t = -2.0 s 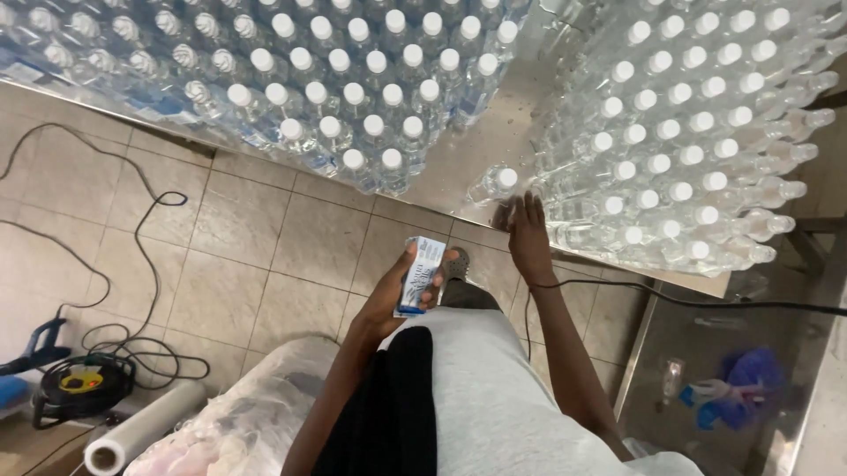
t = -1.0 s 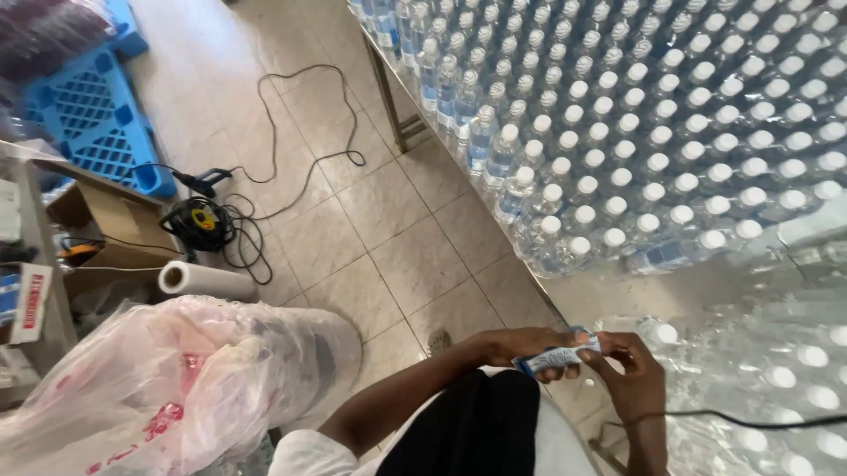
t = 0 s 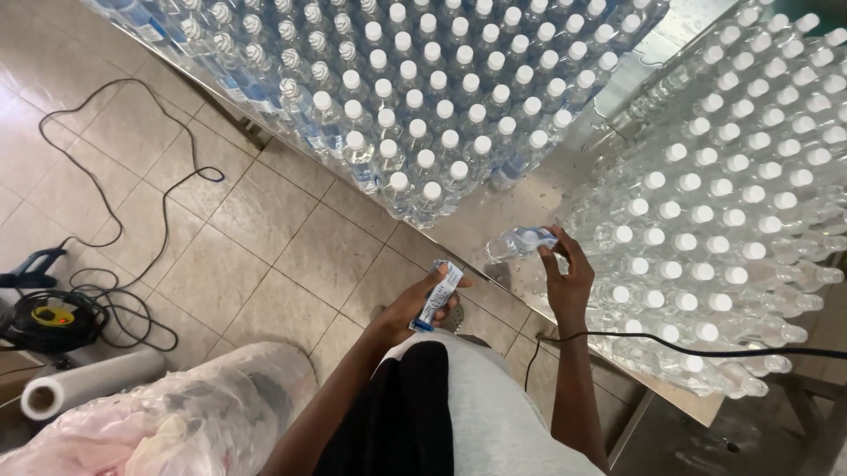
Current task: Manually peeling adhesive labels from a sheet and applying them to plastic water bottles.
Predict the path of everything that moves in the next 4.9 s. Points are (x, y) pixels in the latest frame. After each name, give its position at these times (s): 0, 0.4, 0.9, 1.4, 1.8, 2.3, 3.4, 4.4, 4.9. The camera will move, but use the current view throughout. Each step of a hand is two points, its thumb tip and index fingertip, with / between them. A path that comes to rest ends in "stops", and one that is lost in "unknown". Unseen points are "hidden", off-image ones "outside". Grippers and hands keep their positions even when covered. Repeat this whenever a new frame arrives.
stack of blue and white labels: (437, 296) (419, 301) (404, 307) (397, 308) (389, 310) (385, 310) (407, 298) (440, 302) (436, 292)
clear water bottle with white cap: (516, 245) (516, 245) (516, 245) (513, 243) (518, 240) (499, 178) stops
single blue and white label: (531, 238) (523, 237) (531, 236) (513, 243) (515, 241) (497, 181) stops
left hand: (443, 264)/(467, 286) (420, 269)/(449, 286) (402, 275)/(430, 291) (391, 276)/(420, 289) (381, 279)/(413, 289) (379, 279)/(412, 287) (402, 264)/(431, 278) (445, 274)/(471, 287) (437, 257)/(464, 279)
right hand: (541, 247)/(554, 229) (513, 247)/(539, 236) (507, 249)/(564, 224) (486, 258)/(524, 239) (492, 254)/(519, 244) (477, 205)/(521, 186) (495, 228)/(515, 212) (467, 274)/(470, 263) (523, 229)/(522, 224)

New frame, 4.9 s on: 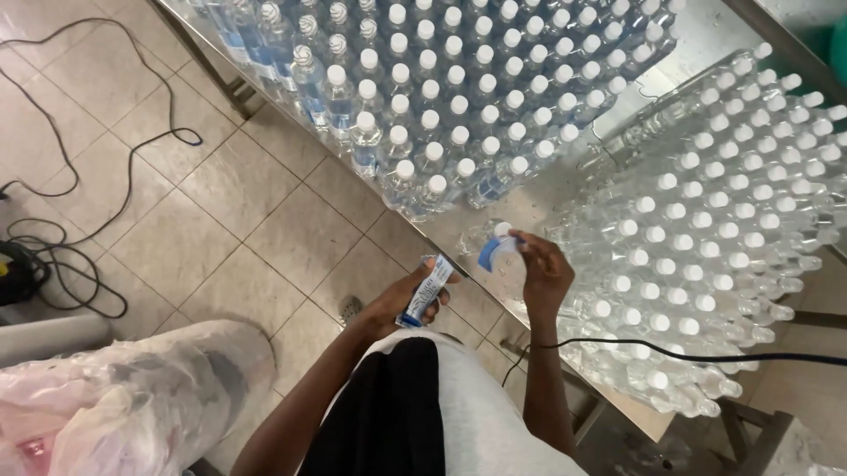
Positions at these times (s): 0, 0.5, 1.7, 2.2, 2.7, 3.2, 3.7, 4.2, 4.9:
stack of blue and white labels: (425, 292) (407, 294) (387, 294) (382, 294) (393, 298) (387, 297) (400, 300) (430, 308) (430, 310)
clear water bottle with white cap: (484, 239) (484, 239) (487, 238) (475, 198) stops
clear water bottle with white cap: hidden hidden hidden hidden hidden (538, 234) (494, 249) stops
single blue and white label: (495, 250) (498, 236) (482, 239) (473, 199) stops
left hand: (432, 257)/(453, 283) (406, 262)/(435, 281) (384, 263)/(414, 275) (379, 264)/(410, 274) (392, 268)/(421, 283) (384, 264)/(413, 279) (401, 266)/(428, 283) (439, 275)/(465, 273) (442, 278)/(465, 298)
right hand: (520, 241)/(520, 236) (490, 253)/(514, 239) (461, 249)/(488, 238) (458, 220)/(498, 204) (604, 216)/(624, 214) (542, 217)/(558, 219) (501, 246)/(510, 227) (454, 285)/(462, 274) (478, 282)/(478, 274)

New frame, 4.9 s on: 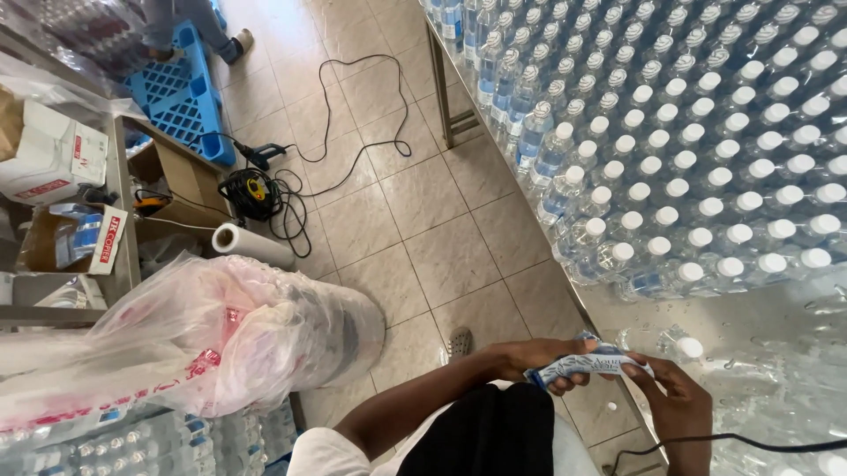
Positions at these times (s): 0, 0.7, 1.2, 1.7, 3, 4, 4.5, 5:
stack of blue and white labels: (566, 368) (561, 360) (556, 352) (554, 342) (542, 334) (536, 328) (527, 329) (528, 324)
clear water bottle with white cap: (654, 345) (654, 345) (654, 345) (654, 345) (655, 344) (619, 289) stops
single blue and white label: (611, 364) (626, 367) (693, 346) (678, 344) (650, 340) (618, 290) (607, 290) (607, 290)
left hand: (593, 343)/(607, 375) (577, 336)/(597, 367) (571, 325)/(591, 360) (569, 319)/(586, 350) (553, 308)/(574, 338) (547, 302)/(563, 334) (535, 306)/(556, 333) (537, 300)/(556, 327)
right hand: (628, 367)/(630, 359) (651, 380)/(660, 365) (716, 344)/(728, 338) (685, 360)/(711, 350) (619, 347)/(654, 349) (619, 310)/(660, 310) unknown

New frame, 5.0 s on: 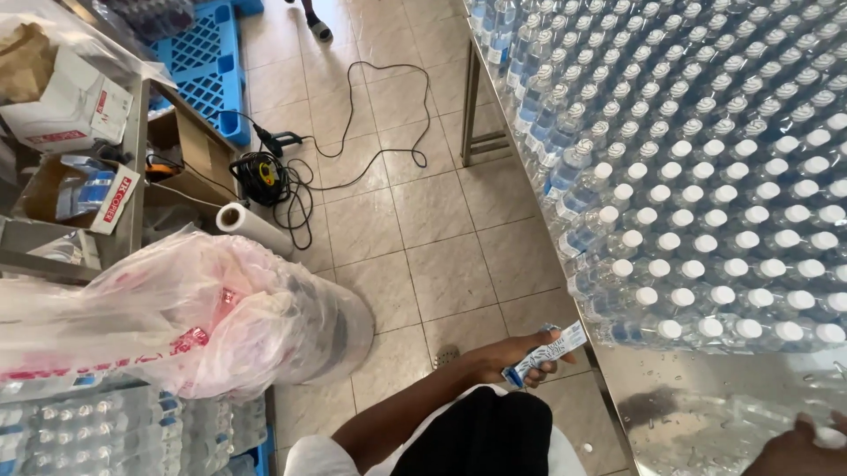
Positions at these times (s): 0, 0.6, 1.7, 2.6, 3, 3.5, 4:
stack of blue and white labels: (544, 354) (583, 383) (584, 409) (549, 383) (509, 360) (483, 351) (483, 348)
clear water bottle with white cap: (781, 422) (666, 402) (677, 395) stops
single blue and white label: hidden hidden (633, 413) (713, 407) (716, 400) (681, 403) (672, 398)
left hand: (557, 331)/(572, 361) (603, 363)/(614, 401) (618, 387)/(623, 420) (572, 358)/(579, 394) (528, 340)/(537, 373) (503, 328)/(516, 360) (501, 326)/(515, 359)
right hand: (791, 410)/(818, 408) (670, 389)/(683, 377) (651, 420)/(663, 403) (717, 426)/(735, 422) (682, 398)/(758, 420) (652, 394)/(716, 414) (633, 383)/(672, 397)

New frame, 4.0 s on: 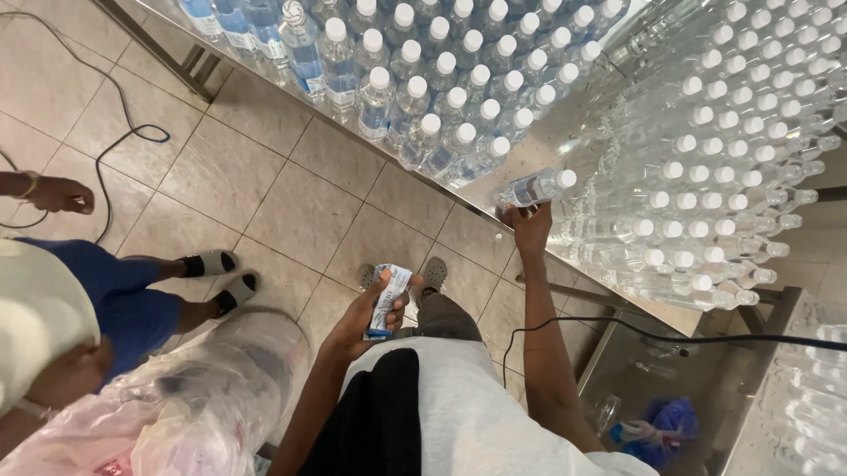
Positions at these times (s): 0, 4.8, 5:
stack of blue and white labels: (386, 301) hidden (365, 136)
right hand: (503, 205)/(532, 191) outside outside

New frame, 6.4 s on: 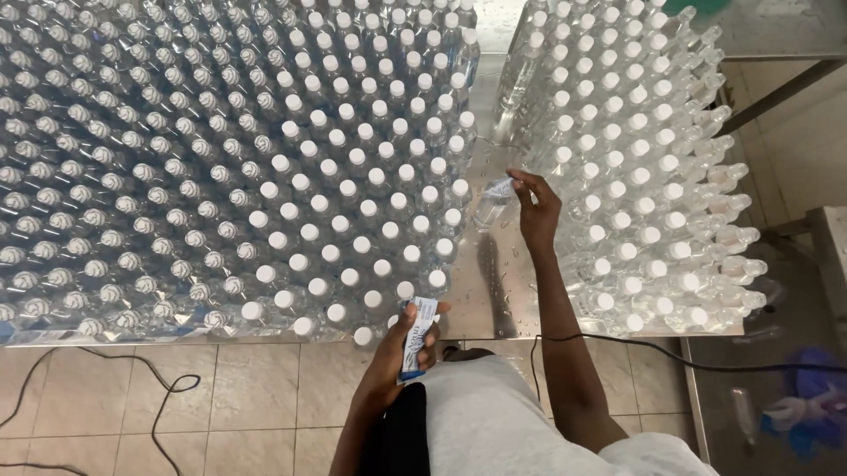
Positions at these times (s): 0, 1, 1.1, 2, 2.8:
stack of blue and white labels: (417, 338) (328, 397) (342, 392) stops
single blue and white label: (500, 190) (492, 207) stops
left hand: (411, 305)/(449, 308) (303, 372)/(344, 350) (319, 368)/(357, 350) stops
right hand: (516, 181)/(512, 173) (481, 222)/(509, 190) (485, 225)/(502, 197) (473, 217)/(500, 184) (478, 225)/(497, 195)

